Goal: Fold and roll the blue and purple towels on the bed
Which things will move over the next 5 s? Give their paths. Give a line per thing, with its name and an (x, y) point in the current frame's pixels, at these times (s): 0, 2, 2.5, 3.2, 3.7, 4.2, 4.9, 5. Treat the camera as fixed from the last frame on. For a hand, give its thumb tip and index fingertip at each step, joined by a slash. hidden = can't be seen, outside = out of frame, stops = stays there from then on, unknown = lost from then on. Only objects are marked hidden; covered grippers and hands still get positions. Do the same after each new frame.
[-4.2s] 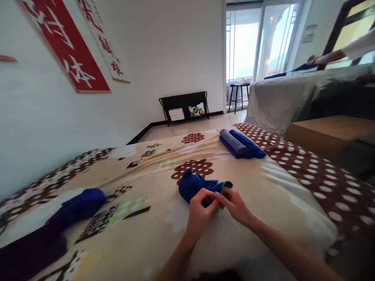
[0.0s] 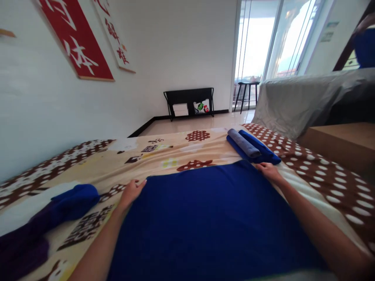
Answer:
blue towel with green trim: (205, 215) (195, 214) (197, 212) (195, 210) stops

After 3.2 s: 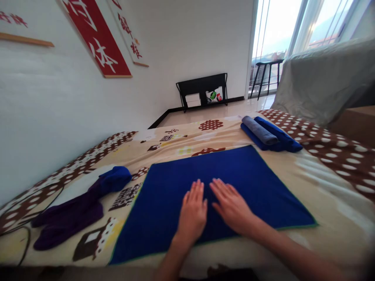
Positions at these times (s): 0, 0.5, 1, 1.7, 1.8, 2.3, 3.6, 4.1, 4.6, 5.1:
left hand: (200, 203)/(201, 187) (158, 219)/(156, 200) (151, 199)/(147, 189) (163, 171)/(161, 165) (157, 172)/(155, 166) (194, 165)/(194, 159) unknown
right hand: (221, 201)/(215, 184) (264, 204)/(258, 186) (261, 177)/(261, 166) (236, 155)/(235, 150) (242, 154)/(243, 148) (213, 163)/(211, 156) unknown

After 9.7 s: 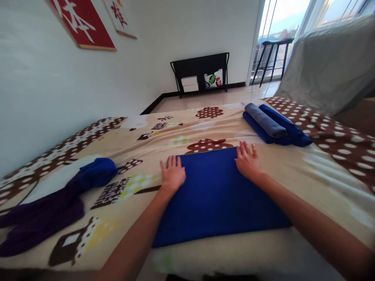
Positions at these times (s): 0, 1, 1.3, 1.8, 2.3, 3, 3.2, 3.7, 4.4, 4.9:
blue towel with green trim: (212, 191) (212, 191) (213, 190) (213, 186) (212, 184) (214, 185) (214, 186) (213, 183) (212, 179) (212, 180)
left hand: (187, 168)/(184, 158) (151, 251)/(167, 241) (150, 241)/(156, 237) (155, 226)/(161, 225) (177, 224)/(178, 220) (179, 246)/(188, 224) (156, 244)/(164, 226) (154, 225)/(158, 222) (170, 228)/(178, 210) (180, 218)/(184, 198)
right hand: (232, 161)/(231, 149) (295, 228)/(277, 220) (293, 217)/(285, 214) (283, 210)/(275, 203) (256, 212)/(252, 206) (250, 249)/(235, 221) (285, 231)/(269, 214) (276, 203)/(269, 197) (276, 213)/(262, 196) (256, 210)/(246, 188)

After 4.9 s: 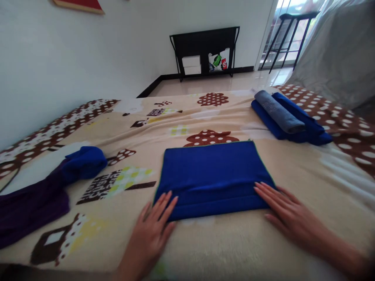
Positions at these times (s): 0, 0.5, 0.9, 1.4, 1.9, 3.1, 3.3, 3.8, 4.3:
blue towel with green trim: (214, 180) (213, 181) (212, 175) (212, 173) (211, 172) (211, 171) (213, 187) (214, 191) (213, 192)
left hand: (176, 221)/(181, 199) (154, 219)/(165, 208) (191, 203)/(198, 189) (184, 199)/(188, 179) (184, 187)/(187, 170) (155, 197)/(164, 190) (146, 216)/(158, 206) (203, 228)/(213, 206) (150, 217)/(157, 208)
right hand: (263, 217)/(254, 192) (279, 201)/(269, 193) (245, 193)/(234, 183) (239, 194)/(233, 176) (243, 180)/(238, 164) (268, 182)/(259, 178) (280, 195)/(269, 185) (235, 226)/(220, 205) (283, 199)/(270, 192)

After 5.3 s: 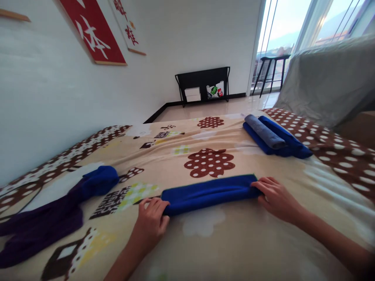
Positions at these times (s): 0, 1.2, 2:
left hand: (163, 212)/(171, 205) (180, 204)/(189, 190) (176, 202)/(176, 191)
right hand: (260, 192)/(251, 189) (238, 193)/(226, 183) (252, 182)/(245, 174)

